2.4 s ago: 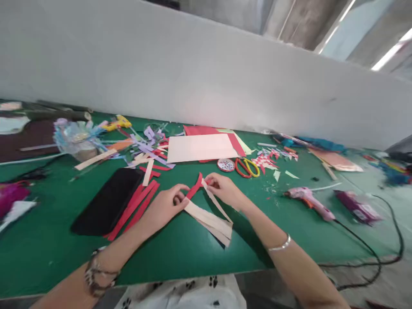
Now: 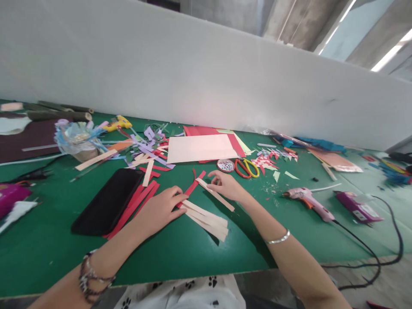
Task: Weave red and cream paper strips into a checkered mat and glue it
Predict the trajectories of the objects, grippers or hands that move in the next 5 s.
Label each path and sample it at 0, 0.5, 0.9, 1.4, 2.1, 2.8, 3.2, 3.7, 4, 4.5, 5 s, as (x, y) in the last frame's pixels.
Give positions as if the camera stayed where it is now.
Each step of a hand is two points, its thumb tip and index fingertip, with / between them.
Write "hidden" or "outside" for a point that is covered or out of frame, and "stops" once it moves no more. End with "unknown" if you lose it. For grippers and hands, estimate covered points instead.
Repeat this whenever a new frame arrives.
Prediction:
cream paper strip: (216, 195) (215, 194) (206, 189) (199, 191) (193, 198) (191, 204) (190, 203) (192, 203) (196, 204) (199, 203) (200, 202)
bunch of cream paper strips: (206, 219) (204, 219) (204, 219) (204, 219) (206, 220) (206, 222) (191, 216) (195, 212) (194, 212) (196, 211) (199, 210)
left hand: (186, 206)/(188, 200) (184, 210)/(188, 200) (180, 208)/(186, 204) (181, 208)/(185, 209) (183, 209)/(185, 209) (184, 210)/(185, 210) (186, 210)/(186, 210) (188, 213)/(188, 204) (189, 214)/(189, 211) (193, 215)/(194, 210) (186, 228)/(196, 218)
right hand: (207, 187)/(207, 179) (223, 186)/(219, 186) (208, 196)/(200, 190) (207, 196)/(197, 196) (198, 200)/(192, 201) (195, 205)/(191, 209) (190, 222)/(190, 209) (199, 219)/(194, 209) (198, 216)/(199, 216) (202, 219)/(200, 217) (205, 214)/(199, 217)

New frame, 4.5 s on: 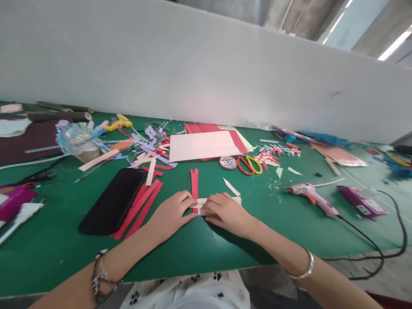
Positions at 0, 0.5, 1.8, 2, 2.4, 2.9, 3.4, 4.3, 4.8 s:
cream paper strip: (203, 201) (204, 199) (216, 204) (218, 204) (211, 202) (205, 200) stops
bunch of cream paper strips: (201, 209) (204, 208) (216, 211) (216, 211) (216, 211) (216, 211) (205, 212) (208, 214) (212, 214)
left hand: (197, 213)/(198, 208) (192, 226)/(201, 216) (194, 245)/(200, 218) (194, 244)/(200, 217) (193, 243)/(199, 217) (194, 243)/(198, 219) (191, 241)/(199, 216) stops
right hand: (207, 216)/(205, 214) (209, 212)/(203, 214) (232, 206)/(233, 209) (242, 202)/(240, 206) (218, 212)/(218, 208) (208, 209)/(205, 210) (203, 207)/(202, 208) (205, 198)/(207, 206) (208, 201)/(213, 210)

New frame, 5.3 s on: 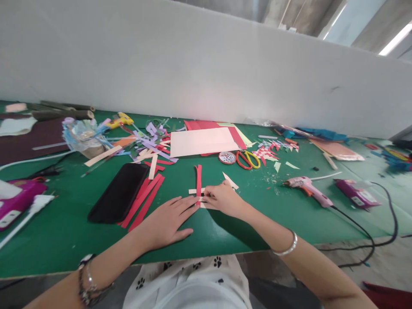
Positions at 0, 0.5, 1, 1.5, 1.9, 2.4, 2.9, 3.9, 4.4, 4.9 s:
left hand: (192, 231)/(199, 208) (199, 241)/(200, 207) (204, 240)/(202, 208) (203, 238)/(203, 209) (203, 241)/(203, 209) (203, 241)/(203, 209) (199, 237)/(202, 209) stops
right hand: (203, 196)/(208, 202) (213, 203)/(215, 202) (221, 203)/(219, 204) (222, 197)/(216, 201) (212, 202)/(210, 201) (214, 197)/(210, 201) (216, 196)/(212, 201) (209, 196)/(210, 200) (211, 195)/(215, 199) (204, 194)/(207, 201)

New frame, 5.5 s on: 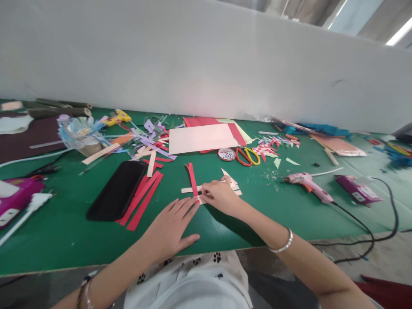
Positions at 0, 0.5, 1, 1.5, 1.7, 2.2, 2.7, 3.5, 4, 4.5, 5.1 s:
right hand: (204, 193)/(207, 198) (205, 188)/(204, 190) (209, 189)/(201, 185) (204, 188)/(205, 190) (202, 185)/(206, 190) (201, 185)/(198, 184) (205, 190)/(202, 192) (207, 192)/(200, 189) stops

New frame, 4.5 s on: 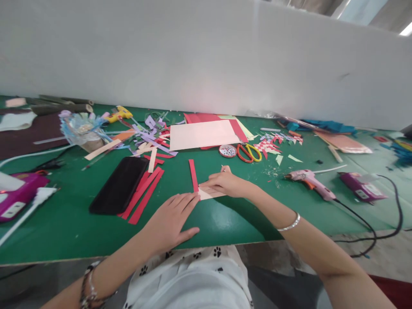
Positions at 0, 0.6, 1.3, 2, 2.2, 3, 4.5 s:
cream paper strip: (204, 189) (204, 189) (214, 187) (215, 187) (215, 188) (220, 186) (220, 186)
right hand: (209, 184)/(200, 189) (209, 186)/(199, 188) (220, 183)/(221, 185) (221, 181)/(236, 189) (223, 181)/(236, 189) (232, 180)/(226, 171) unknown

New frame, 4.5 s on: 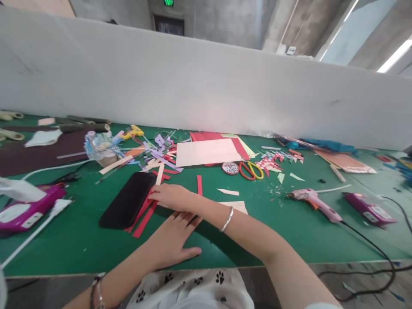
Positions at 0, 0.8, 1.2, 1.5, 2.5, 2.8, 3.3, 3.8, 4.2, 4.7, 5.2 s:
cream paper strip: (232, 203) (232, 203) (232, 203) (232, 203) (232, 203) (232, 203) (232, 203) (225, 198) (224, 199) stops
bunch of cream paper strips: (237, 209) (237, 209) (237, 209) (237, 209) (226, 210) stops
folded red paper strip: hidden (215, 158) (233, 189) (247, 206) (261, 212) (251, 217) (251, 218) (245, 220) (250, 217) (267, 213) (251, 216)
left hand: (201, 252)/(203, 219) (201, 251)/(204, 213) (203, 232)/(206, 213) (201, 224)/(202, 216) (203, 211)/(201, 213) stops

